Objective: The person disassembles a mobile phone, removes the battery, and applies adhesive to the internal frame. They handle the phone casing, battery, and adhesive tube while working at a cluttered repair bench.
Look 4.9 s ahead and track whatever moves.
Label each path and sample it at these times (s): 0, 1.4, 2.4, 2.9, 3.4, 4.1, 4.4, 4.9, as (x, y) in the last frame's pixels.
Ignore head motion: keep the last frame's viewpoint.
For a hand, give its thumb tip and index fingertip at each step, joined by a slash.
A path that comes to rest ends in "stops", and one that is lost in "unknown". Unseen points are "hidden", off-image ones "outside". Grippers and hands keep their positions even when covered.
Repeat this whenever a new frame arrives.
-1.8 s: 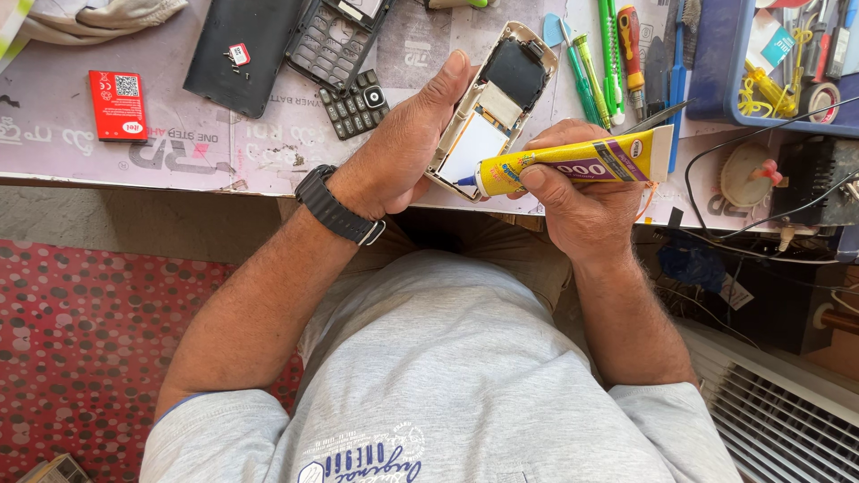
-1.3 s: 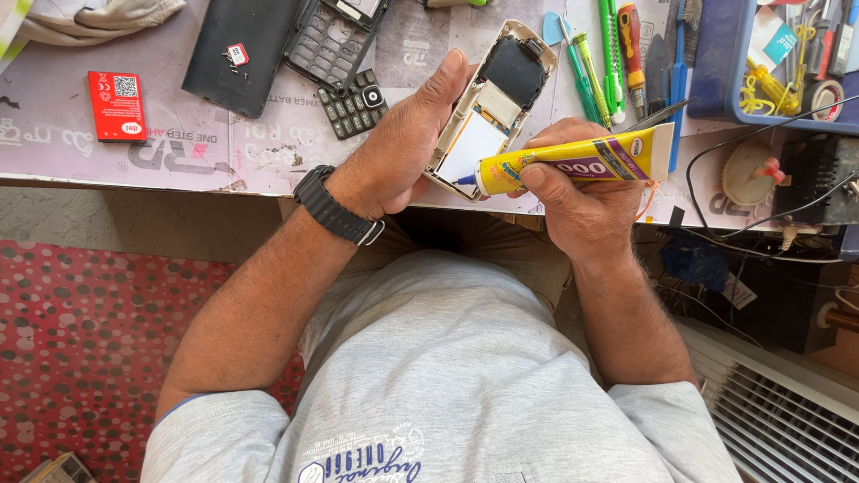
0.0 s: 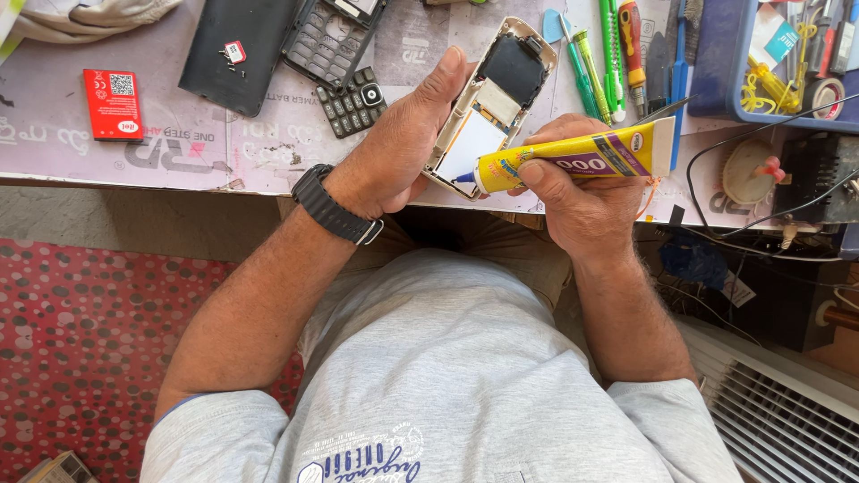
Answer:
opened beige phone body: (490, 107) (531, 123) stops
yellow T7000 adhesive tube: (574, 158) (708, 175) (719, 201) (741, 203) (654, 180) stops
small white adhesive cap: (566, 126) (566, 126) (600, 145) (621, 157) (610, 202) (607, 202) (606, 204) (599, 199)
left hand: (445, 58)/(506, 69) (527, 99)/(500, 90) (566, 133)/(567, 138) (616, 162)/(622, 155) (626, 211)/(605, 205) (629, 211)/(603, 208) (626, 214)/(601, 211) (611, 207)/(589, 206)
right hand: (531, 171)/(538, 142) (723, 182)/(691, 175) (717, 211)/(696, 179) (725, 219)/(717, 179) (657, 196)/(628, 166) (652, 195)/(621, 167) stops

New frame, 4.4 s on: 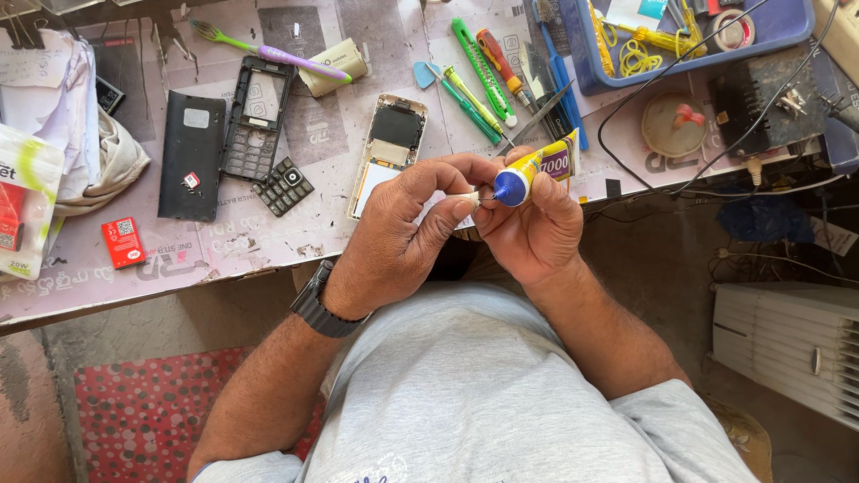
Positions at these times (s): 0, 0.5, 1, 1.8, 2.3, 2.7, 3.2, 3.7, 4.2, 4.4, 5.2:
yellow T7000 adhesive tube: (540, 164) (544, 165) (585, 178) (579, 172) (554, 162) (546, 161) (545, 161) (570, 181) (548, 158) (544, 148) (594, 58)
left hand: (471, 202)/(471, 205) (471, 200)/(465, 204) (461, 191)/(456, 192) (449, 181)/(453, 202) (449, 178)/(464, 193) (451, 182)/(468, 193) (450, 183)/(467, 194) (453, 187)/(458, 200) (453, 177)/(450, 202) (464, 183)/(453, 206) (395, 233)/(332, 155)
right hand: (546, 177)/(513, 160) (544, 180)/(516, 160) (531, 198)/(547, 159) (526, 192)/(542, 153) (532, 179)/(520, 152) (534, 175)/(511, 154) (534, 173)/(508, 155) (515, 202)/(528, 167) (504, 190)/(512, 155) (500, 178)/(502, 150) (579, 37)/(590, 20)

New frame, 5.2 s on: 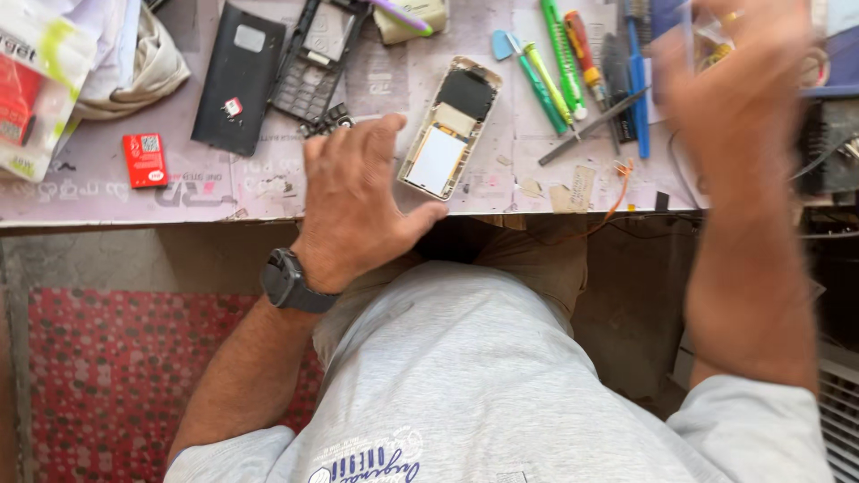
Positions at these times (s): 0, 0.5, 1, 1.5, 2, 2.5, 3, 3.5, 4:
opened beige phone body: (451, 126) (450, 121) (454, 105) (461, 110) (461, 116) (454, 112) (442, 94) (428, 105) (435, 110)
yellow T7000 adhesive tube: (690, 72) (732, 21) stops
left hand: (440, 209)/(399, 116) (449, 193)/(404, 124) (447, 181)/(396, 134) (389, 84)/(451, 85) (398, 81)/(482, 110) (416, 140)/(469, 101) (420, 158)/(458, 81) (410, 138)/(444, 88) (413, 118)/(450, 96)
right hand: (671, 47)/(688, 32) (498, 124)/(478, 44) (489, 101)/(505, 51) (494, 100)/(498, 32) (489, 117)/(510, 42) (484, 169)/(490, 144) (489, 168)/(497, 137) (651, 80)/(659, 70) (573, 97)/(580, 79)

